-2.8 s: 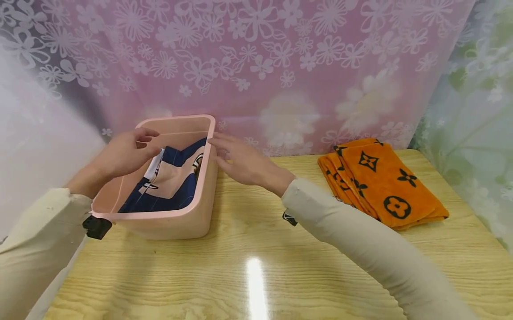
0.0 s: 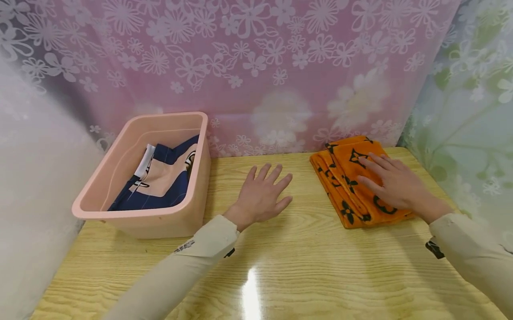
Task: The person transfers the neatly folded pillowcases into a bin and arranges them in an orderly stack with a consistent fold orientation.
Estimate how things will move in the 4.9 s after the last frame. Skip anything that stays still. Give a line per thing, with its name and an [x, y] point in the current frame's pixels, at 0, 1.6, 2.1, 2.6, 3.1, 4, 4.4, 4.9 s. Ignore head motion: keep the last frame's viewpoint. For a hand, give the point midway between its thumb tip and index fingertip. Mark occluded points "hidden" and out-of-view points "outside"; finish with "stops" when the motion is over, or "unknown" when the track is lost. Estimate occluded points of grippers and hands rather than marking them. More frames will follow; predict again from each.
orange patterned folded pillowcase: [362, 182] [362, 182] [370, 180] [364, 181] [347, 186] [311, 197] stops
left hand: [297, 187] [315, 180] [313, 177] [302, 175] [291, 182] [284, 195] [286, 193] [289, 192]
right hand: [365, 171] [407, 163] [396, 171] [390, 175] [369, 180] [334, 190] [340, 182] [333, 184]

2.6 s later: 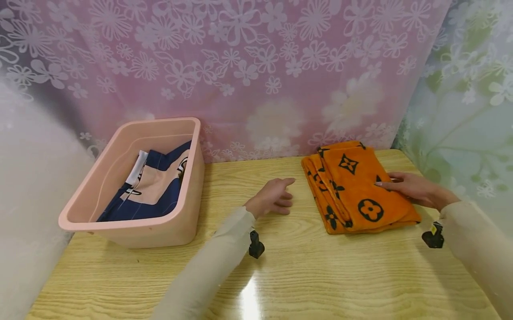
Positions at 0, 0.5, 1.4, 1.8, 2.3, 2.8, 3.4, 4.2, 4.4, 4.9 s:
orange patterned folded pillowcase: [357, 188] [339, 194] [303, 206] [304, 206] [302, 206] [301, 208] [300, 206] [297, 170] [292, 158] [261, 140]
left hand: [296, 180] [285, 188] [278, 201] [279, 199] [283, 198] [279, 197] [273, 192] [268, 157] [261, 146] [233, 127]
right hand: [385, 179] [363, 184] [329, 196] [334, 187] [327, 189] [325, 190] [327, 186] [335, 147] [333, 136] [306, 119]

